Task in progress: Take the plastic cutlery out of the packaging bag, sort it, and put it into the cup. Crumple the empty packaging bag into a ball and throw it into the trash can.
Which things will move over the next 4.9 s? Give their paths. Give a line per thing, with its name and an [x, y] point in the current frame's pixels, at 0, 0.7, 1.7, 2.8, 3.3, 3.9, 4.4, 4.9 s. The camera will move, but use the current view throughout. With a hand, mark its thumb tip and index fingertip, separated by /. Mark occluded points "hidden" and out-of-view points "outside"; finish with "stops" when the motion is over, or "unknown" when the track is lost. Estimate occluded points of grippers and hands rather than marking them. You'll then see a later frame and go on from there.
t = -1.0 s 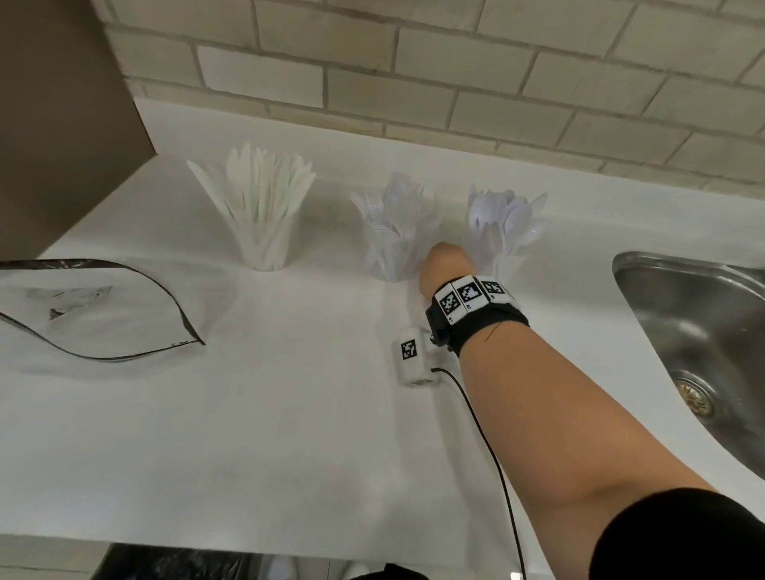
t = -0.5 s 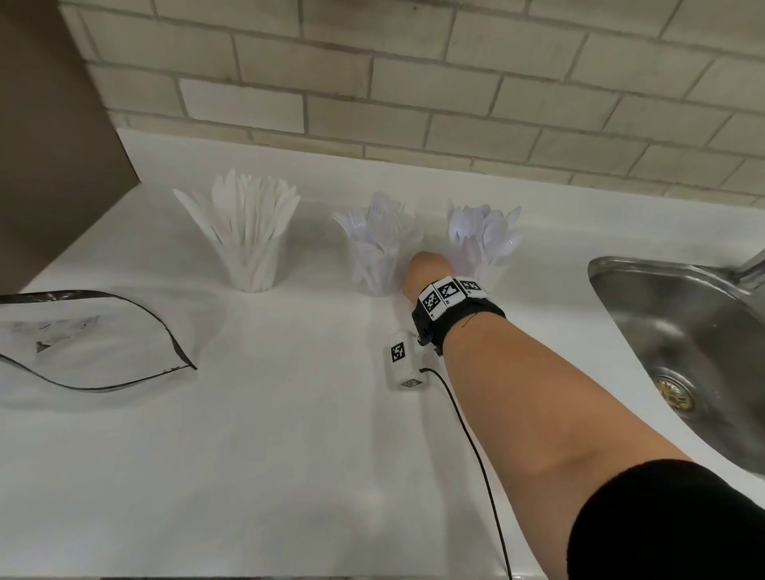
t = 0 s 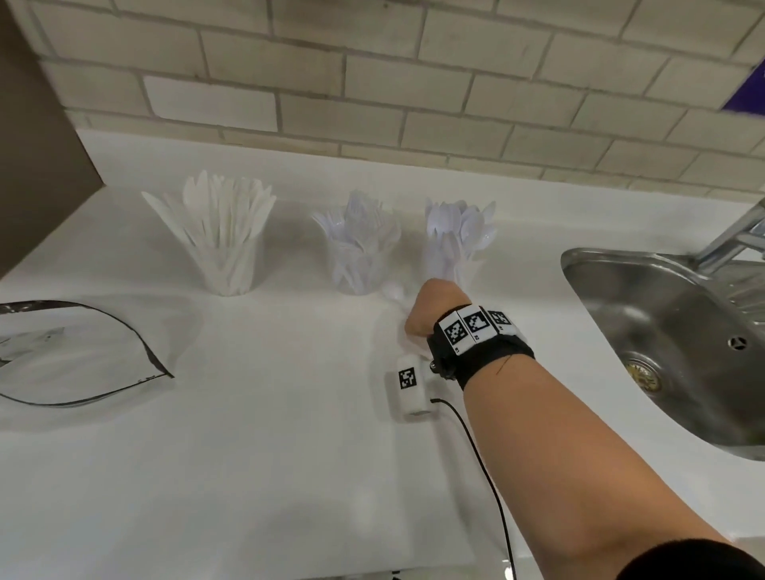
clear plastic zip bag with dark rim: [69, 355] [69, 355] hidden [223, 299] [198, 310] [199, 349] [203, 356] [239, 384]

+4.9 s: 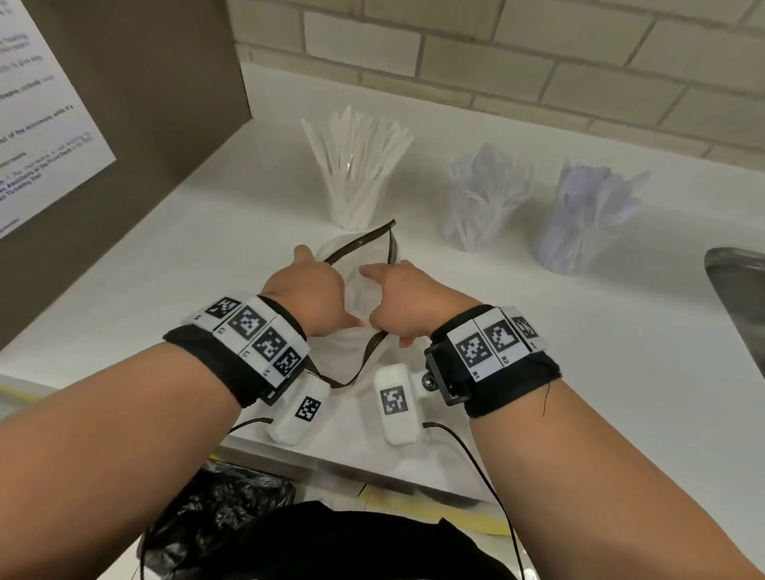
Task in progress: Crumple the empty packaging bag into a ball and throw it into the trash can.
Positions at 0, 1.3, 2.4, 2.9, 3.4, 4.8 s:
clear plastic zip bag with dark rim: [356, 305] [356, 273] [336, 289] [353, 299] [386, 320] [377, 261]
translucent plastic utensil: hidden [335, 225] [704, 142] hidden hidden hidden
left hand: [363, 319]/[333, 305] [345, 232]/[333, 251] [328, 294]/[331, 250] [340, 304]/[344, 264] [410, 285]/[427, 291] [398, 284]/[382, 242]
right hand: [379, 316]/[365, 273] [366, 279]/[353, 268] outside [639, 203]/[619, 183] [388, 339]/[381, 250] [388, 277]/[380, 261]

